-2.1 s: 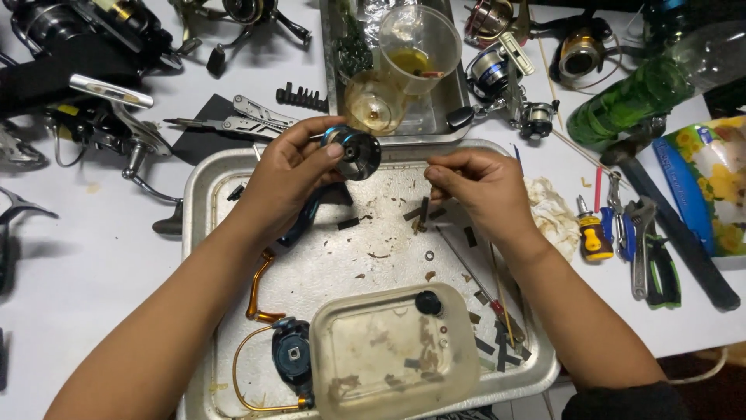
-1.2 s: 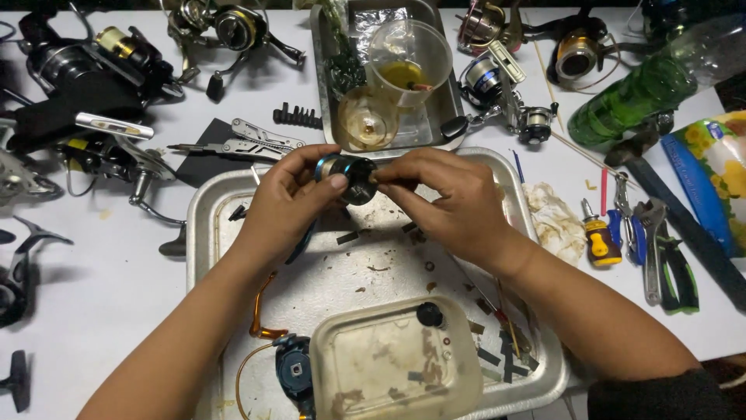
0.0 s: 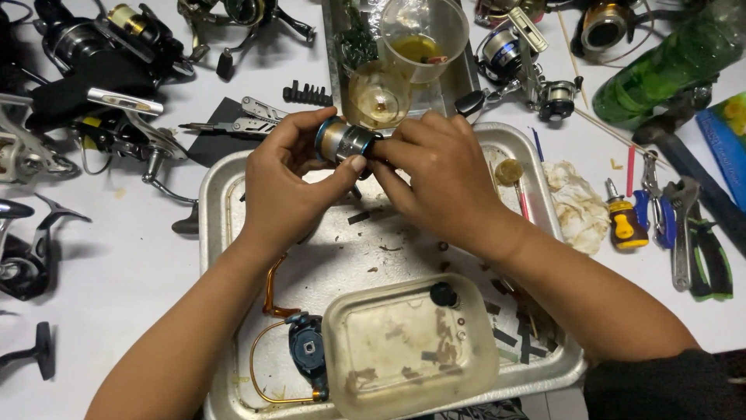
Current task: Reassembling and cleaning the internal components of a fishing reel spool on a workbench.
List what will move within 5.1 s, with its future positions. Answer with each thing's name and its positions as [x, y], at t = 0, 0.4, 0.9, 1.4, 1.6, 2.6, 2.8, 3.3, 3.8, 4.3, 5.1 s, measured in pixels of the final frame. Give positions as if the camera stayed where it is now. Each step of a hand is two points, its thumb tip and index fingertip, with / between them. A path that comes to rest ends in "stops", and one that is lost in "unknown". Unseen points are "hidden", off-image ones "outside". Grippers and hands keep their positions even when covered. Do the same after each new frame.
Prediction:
small brown soiled tissue scrap: hidden hidden hidden hidden [375, 156] [390, 145] [375, 149] [365, 160] [356, 170] [356, 170] [365, 155]
left hand: [358, 165]/[331, 114] [362, 170]/[335, 111] [363, 170]/[341, 111] [357, 165]/[338, 112] [337, 145]/[322, 103] [330, 137]/[341, 122] [345, 149]/[343, 121] [353, 161]/[335, 119] [341, 152]/[341, 127] [337, 148]/[347, 131] [342, 156]/[342, 119]
right hand: [379, 161]/[376, 157] [380, 170]/[374, 164] [379, 175]/[383, 170] [374, 176]/[380, 169] [389, 166]/[390, 162] [395, 153]/[399, 144] [388, 155]/[381, 144] [378, 165]/[373, 156] [384, 190]/[368, 176] [391, 205]/[359, 186] [369, 202]/[347, 171]

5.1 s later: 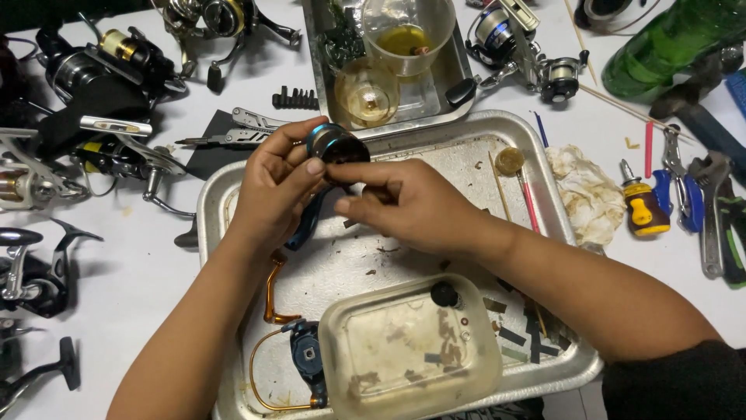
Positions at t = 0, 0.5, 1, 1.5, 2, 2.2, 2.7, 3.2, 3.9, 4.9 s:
small brown soiled tissue scrap: [342, 158] [347, 148] hidden hidden hidden [348, 164] [337, 169] hidden hidden [542, 68]
left hand: [321, 161]/[322, 122] [313, 150]/[318, 123] [335, 166]/[332, 134] [328, 158]/[335, 139] [321, 155]/[329, 135] [328, 159]/[327, 134] [321, 154]/[314, 122] [321, 164]/[308, 121] [338, 175]/[314, 120] [319, 164]/[319, 130]
right hand: [348, 206]/[325, 176] [353, 152]/[350, 134] [356, 162]/[349, 157] [349, 166]/[339, 160] [351, 176]/[344, 155] [353, 181]/[351, 157] [350, 182]/[339, 168] [345, 191]/[338, 177] [355, 189]/[343, 178] [561, 61]/[571, 58]

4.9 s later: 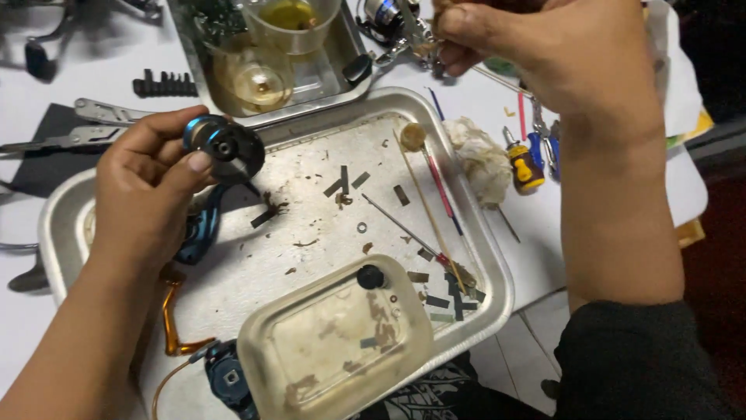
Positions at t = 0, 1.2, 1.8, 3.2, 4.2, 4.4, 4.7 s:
small brown soiled tissue scrap: [429, 35] [343, 212] stops
long wooden skewer: [427, 210] [427, 210] [427, 210] [612, 147] [551, 196] [556, 193] [563, 189]
left hand: [207, 156]/[201, 117] [217, 171]/[208, 126] stops
right hand: [446, 26]/[454, 23] [427, 136]/[412, 122] [471, 153]/[469, 140] [619, 135]/[623, 116] [520, 175]/[513, 181] [498, 153]/[494, 132] [489, 145]/[485, 148]

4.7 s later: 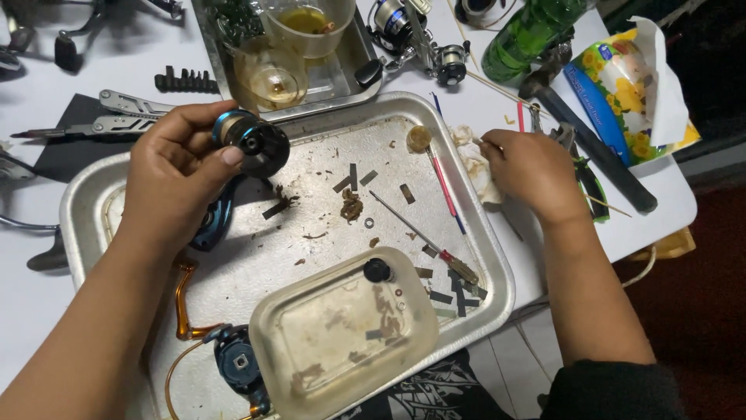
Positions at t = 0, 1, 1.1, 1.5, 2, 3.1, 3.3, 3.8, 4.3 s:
blue and silver reel spool: [251, 142] [243, 134] [248, 133] [253, 132] [273, 141] [278, 149] [275, 146] stops
long wooden skewer: [559, 187] [434, 134] [431, 136] [424, 138] [460, 163] [447, 175] [443, 175] [438, 189] [443, 183]
crumpled stained white tissue: [476, 163] [182, 284] [170, 257] [188, 249] [194, 209] [312, 202] [317, 152] [330, 146] [324, 157]
left hand: [241, 153]/[232, 111] [208, 145]/[223, 100] [216, 145]/[225, 100] [237, 154]/[224, 102] [282, 173]/[253, 115] [291, 180]/[256, 131] [289, 176]/[253, 128] [290, 175]/[248, 129] [282, 168]/[250, 129]
right hand: [490, 146]/[486, 151] [360, 155]/[319, 140] [338, 157]/[301, 140] [292, 160]/[305, 141] [312, 148]/[310, 153] [309, 156]/[326, 167] [314, 160]/[318, 169] [325, 171]/[312, 163] [319, 163]/[319, 163]

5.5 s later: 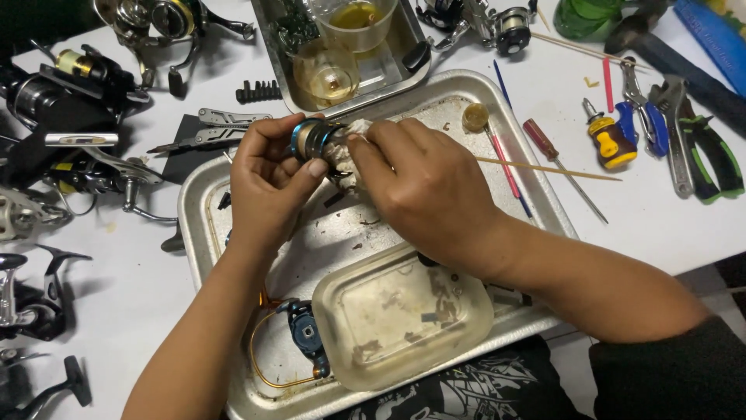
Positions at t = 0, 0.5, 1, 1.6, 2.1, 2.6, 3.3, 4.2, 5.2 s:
blue and silver reel spool: [318, 141] [318, 139] [318, 137] [319, 138] [305, 131] [307, 130] [310, 133] [318, 139] [327, 149]
long wooden skewer: [485, 160] [484, 184] [481, 190] [479, 186] [490, 160] [481, 148] [463, 131] [477, 170] [491, 144]
crumpled stained white tissue: [347, 152] [348, 157] [352, 154] [352, 155] [348, 149] [345, 159] [339, 150] [348, 162] [373, 126]
left hand: [322, 163]/[300, 127] [325, 169]/[296, 126] [331, 174]/[291, 125] [328, 172]/[286, 127] [308, 161]/[275, 125] [313, 160]/[274, 124] [314, 160]/[283, 123] [331, 170]/[292, 128] [324, 161]/[313, 132]
right hand: [361, 142]/[360, 137] [367, 154]/[363, 149] [360, 170]/[346, 158] [360, 166]/[349, 155] [378, 148]/[353, 138] [374, 148]/[350, 135] [357, 142]/[341, 117] [353, 147]/[348, 141] [346, 146]/[347, 144]

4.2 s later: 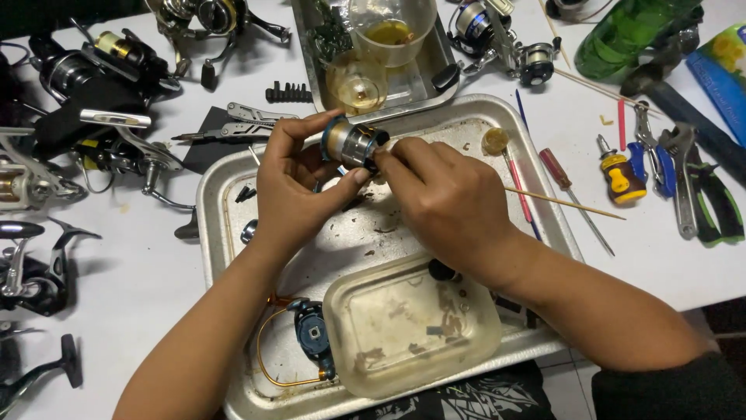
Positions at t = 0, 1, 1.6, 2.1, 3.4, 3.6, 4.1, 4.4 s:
long wooden skewer: [507, 189] [524, 166] [514, 181] [512, 202] [519, 199] [505, 205] [503, 193] [502, 181]
crumpled stained white tissue: [382, 169] [413, 138] [439, 131] [447, 132] [387, 154] [380, 173] [378, 176] [387, 199]
left hand: [364, 175]/[330, 131] [354, 166]/[345, 137] [357, 172]/[339, 132] [358, 175]/[333, 137] [352, 177]/[321, 130] [355, 178]/[320, 129] [354, 175]/[313, 125] [358, 171]/[326, 126]
right hand: [389, 155]/[385, 149] [384, 153]/[385, 152] [386, 163]/[384, 154] [389, 170]/[387, 159] [398, 167]/[394, 154] [394, 179]/[385, 166] [401, 161]/[381, 141] [390, 170]/[381, 152]

